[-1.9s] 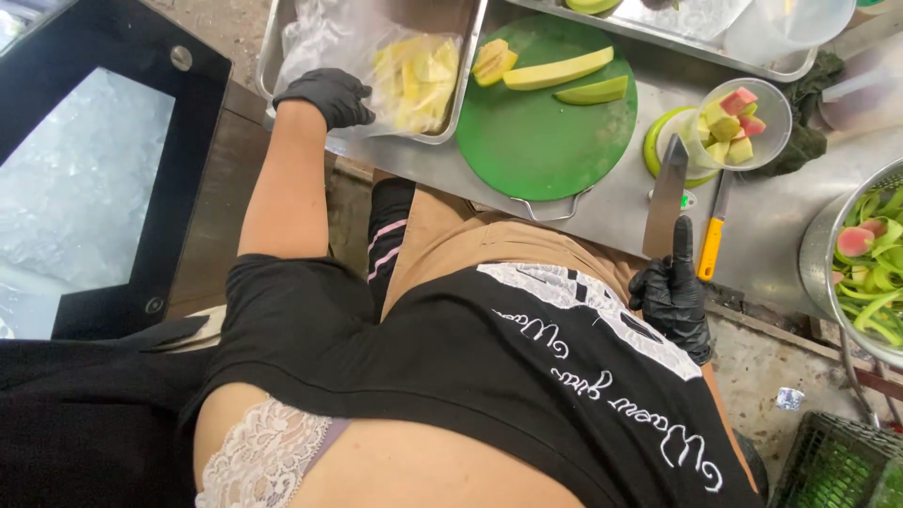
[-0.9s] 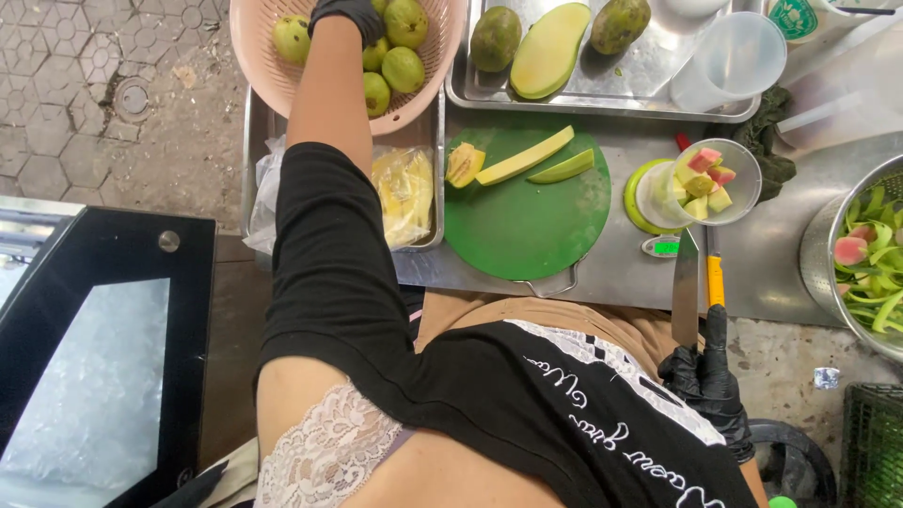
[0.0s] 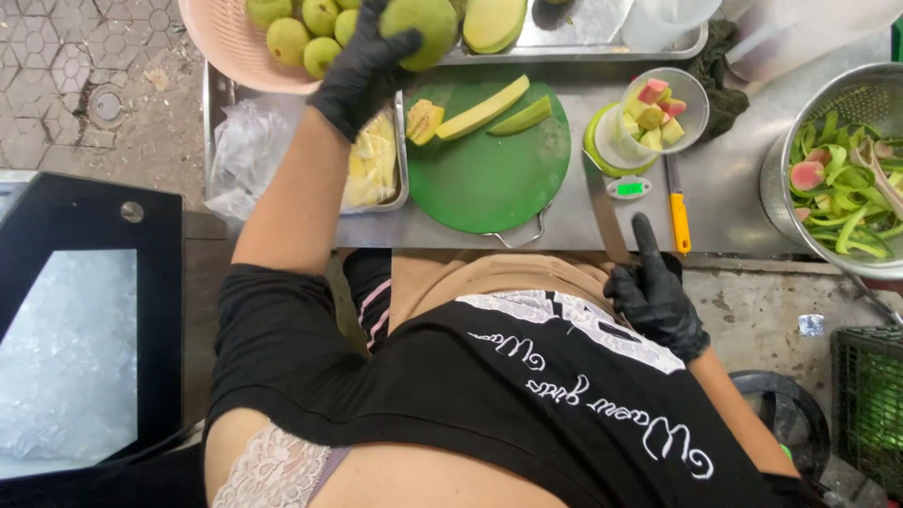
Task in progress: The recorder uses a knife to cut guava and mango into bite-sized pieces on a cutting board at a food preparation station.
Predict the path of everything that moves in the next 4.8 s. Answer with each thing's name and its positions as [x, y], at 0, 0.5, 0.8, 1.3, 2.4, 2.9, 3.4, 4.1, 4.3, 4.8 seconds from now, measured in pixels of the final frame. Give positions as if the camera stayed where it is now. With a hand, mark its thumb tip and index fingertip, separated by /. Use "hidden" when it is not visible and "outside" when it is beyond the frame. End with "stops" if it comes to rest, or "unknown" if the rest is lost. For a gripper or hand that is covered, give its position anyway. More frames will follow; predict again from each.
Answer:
steel kitchen knife: [608, 226] [545, 203] [533, 205] [515, 198] [528, 184] [541, 194] [696, 228] [706, 229] [572, 196] [534, 180]
green guava: [419, 28] [491, 187] [490, 188] [485, 192] [493, 178] [475, 172] [492, 172] [492, 172] [470, 167] [497, 170]
thin guava end slice: hidden hidden hidden hidden [522, 161] [522, 161] [556, 199] [868, 173] stops
left hand: [410, 44]/[404, 1] [489, 197]/[478, 160] [496, 196]/[482, 163] [488, 207]/[473, 155] [493, 195]/[482, 153] [472, 191]/[471, 143] [566, 210]/[573, 194] [474, 129]/[459, 109] [453, 155]/[448, 159] [497, 165]/[492, 187]
right hand: [619, 273]/[643, 217] [564, 238]/[557, 193] [556, 236]/[547, 192] [539, 225]/[527, 189] [547, 219]/[537, 176] [562, 234]/[547, 198] [680, 284]/[703, 250] [681, 285]/[677, 279] [598, 243]/[595, 225] [562, 214]/[570, 210]

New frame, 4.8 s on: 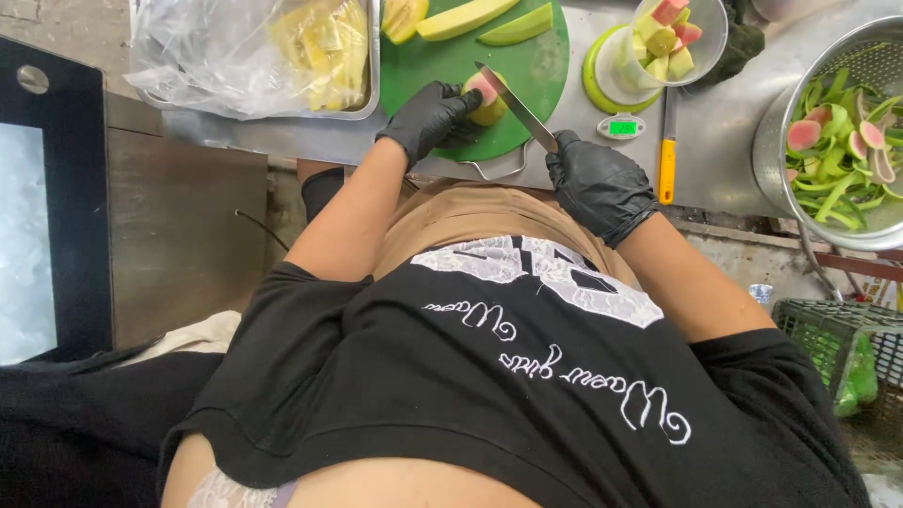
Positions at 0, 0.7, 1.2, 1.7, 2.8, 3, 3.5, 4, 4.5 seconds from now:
steel kitchen knife: [525, 116] [503, 112] [503, 103] [490, 114] [497, 112] [490, 109] [480, 102] [475, 111] [534, 133]
green guava: [484, 99] [490, 106] [473, 98] [473, 105] [457, 99] [458, 97] [456, 95] [461, 96] [473, 104]
left hand: [483, 94]/[474, 121] [484, 106]/[470, 113] [461, 96]/[468, 118] [468, 99]/[469, 124] [457, 119]/[439, 76] [458, 118]/[442, 88] [456, 121]/[442, 94] [451, 120]/[437, 100] [464, 130]/[488, 81]
right hand: [552, 158]/[561, 154] [525, 147]/[531, 141] [538, 151]/[536, 102] [517, 154]/[524, 146] [526, 163]/[513, 108] [520, 155]/[502, 101] [511, 150]/[492, 98] [512, 168]/[490, 109] [557, 184]/[553, 129]

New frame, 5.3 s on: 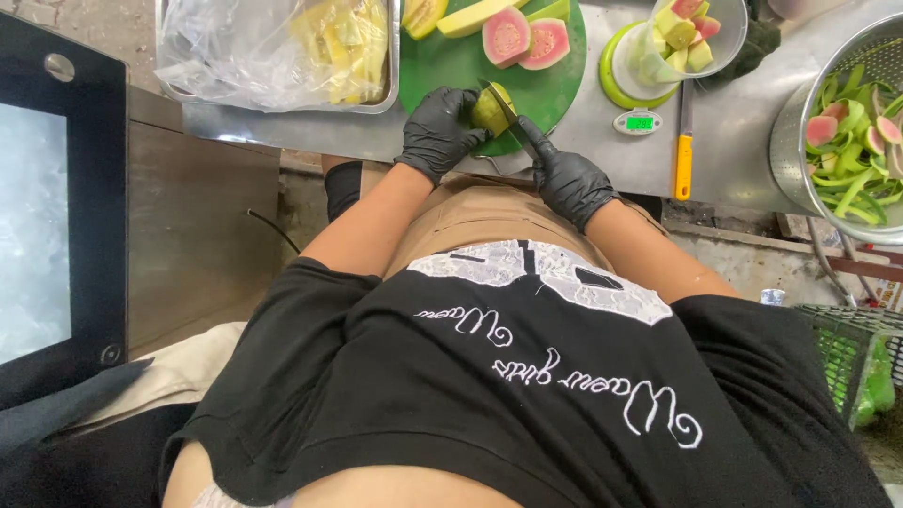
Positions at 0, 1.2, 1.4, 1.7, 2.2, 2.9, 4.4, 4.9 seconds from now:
steel kitchen knife: [514, 121] [516, 112] [505, 117] [501, 118] [502, 128] [502, 126] [663, 167] [706, 207]
green guava: [491, 110] [496, 101] [490, 103] [491, 101] [492, 104] [489, 108] [575, 87] [721, 46]
left hand: [487, 135]/[473, 100] [504, 141]/[515, 82] [476, 123]/[466, 62] [479, 121]/[465, 108] [481, 124]/[468, 115] [480, 128]/[478, 102] [578, 99]/[588, 74] [696, 60]/[716, 15]
right hand: [538, 167]/[523, 116] [544, 163]/[531, 111] [537, 170]/[522, 117] [536, 169]/[521, 118] [532, 170]/[514, 119] [525, 168]/[500, 119] [648, 222]/[686, 177] [677, 255]/[722, 219]

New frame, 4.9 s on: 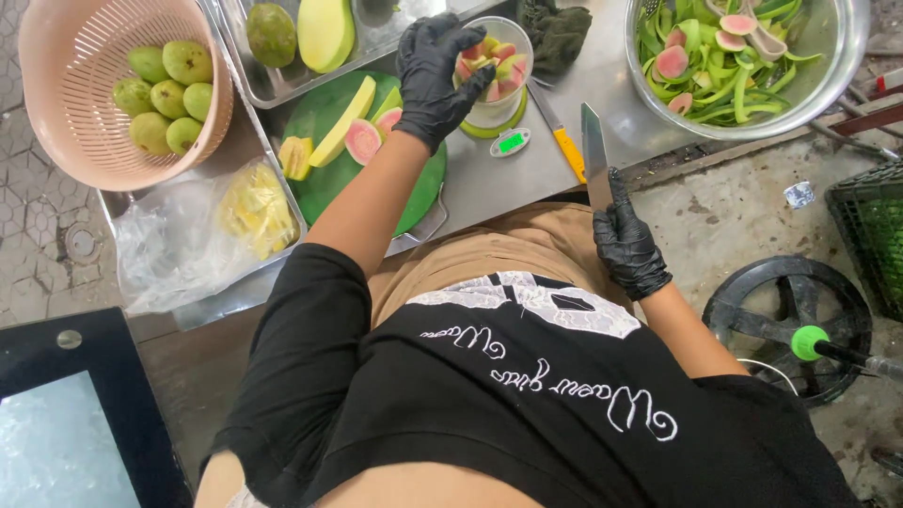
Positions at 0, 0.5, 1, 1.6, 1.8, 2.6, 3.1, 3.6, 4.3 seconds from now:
steel kitchen knife: [597, 167] [565, 162] [580, 169] [576, 166] [575, 167] [552, 157] [498, 162] [438, 163] [413, 177]
green guava: [477, 62] [500, 69] [501, 71] [509, 69] [504, 64] [473, 72] stops
thick pink guava slice: [363, 141] [363, 141] [363, 141] [363, 141] [363, 141] [363, 141] [379, 135] [379, 184] [396, 176]
left hand: [490, 71]/[478, 35] [514, 80]/[516, 39] [496, 51]/[507, 43] [499, 69]/[518, 47] [499, 57]/[498, 32] [429, 80]/[413, 52] [391, 153]/[378, 108] [397, 203]/[369, 167] [408, 192]/[382, 170]
right hand: [599, 218]/[616, 170] [576, 215]/[587, 166] [588, 222]/[602, 174] [585, 220]/[599, 170] [583, 220]/[596, 172] [570, 211]/[578, 160] [528, 207]/[519, 161] [479, 205]/[457, 159] [453, 202]/[420, 168]

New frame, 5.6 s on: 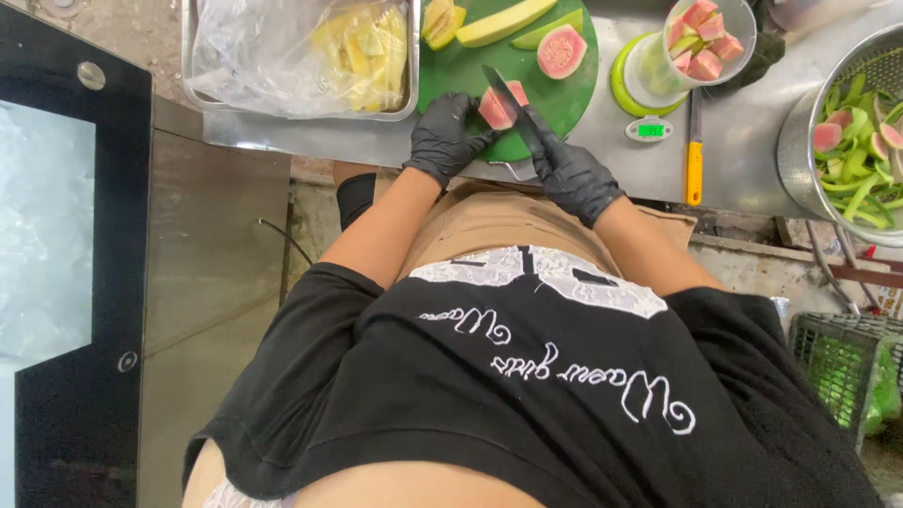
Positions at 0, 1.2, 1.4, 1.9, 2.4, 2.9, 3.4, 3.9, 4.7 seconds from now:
steel kitchen knife: [516, 113] [479, 125] [502, 126] [488, 172] [503, 192] [501, 208] [464, 177] [468, 180] [449, 172]
thick pink guava slice: [502, 106] [543, 95] [543, 95] [543, 95] [429, 148] stops
left hand: [497, 137]/[472, 112] [447, 172]/[407, 119] [450, 169]/[419, 111] [432, 190]/[398, 107] [429, 175]/[417, 129] [417, 169]/[438, 140] [411, 164]/[417, 122] [428, 187]/[422, 123] [437, 182]/[412, 130]
right hand: [538, 159]/[533, 109] [518, 168]/[502, 101] [527, 173]/[524, 102] [498, 223]/[518, 162] [509, 246]/[534, 192] [512, 256]/[528, 201] [480, 219]/[484, 179] [488, 225]/[494, 172] [473, 220]/[464, 172]

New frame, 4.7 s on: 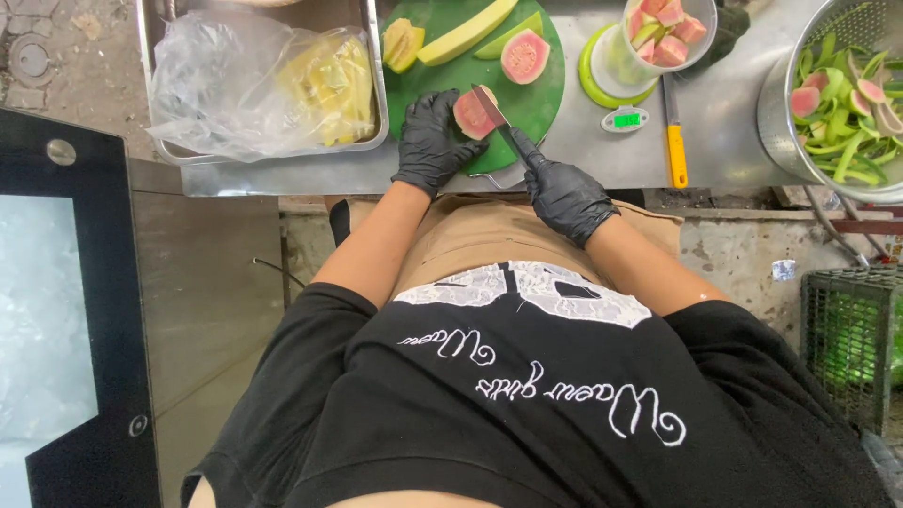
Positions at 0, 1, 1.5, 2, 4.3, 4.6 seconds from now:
steel kitchen knife: [502, 126] [491, 121] [479, 125] [500, 114] [616, 52] hidden
left hand: [482, 144]/[455, 91] [481, 139]/[456, 97] [479, 139]/[449, 102] [464, 147]/[419, 96] [396, 241]/[349, 222] [396, 232]/[350, 212]
right hand: [530, 173]/[518, 123] [524, 171]/[509, 120] [506, 174]/[491, 118] [530, 162]/[514, 104] [626, 89]/[628, 32] [502, 141]/[472, 99]

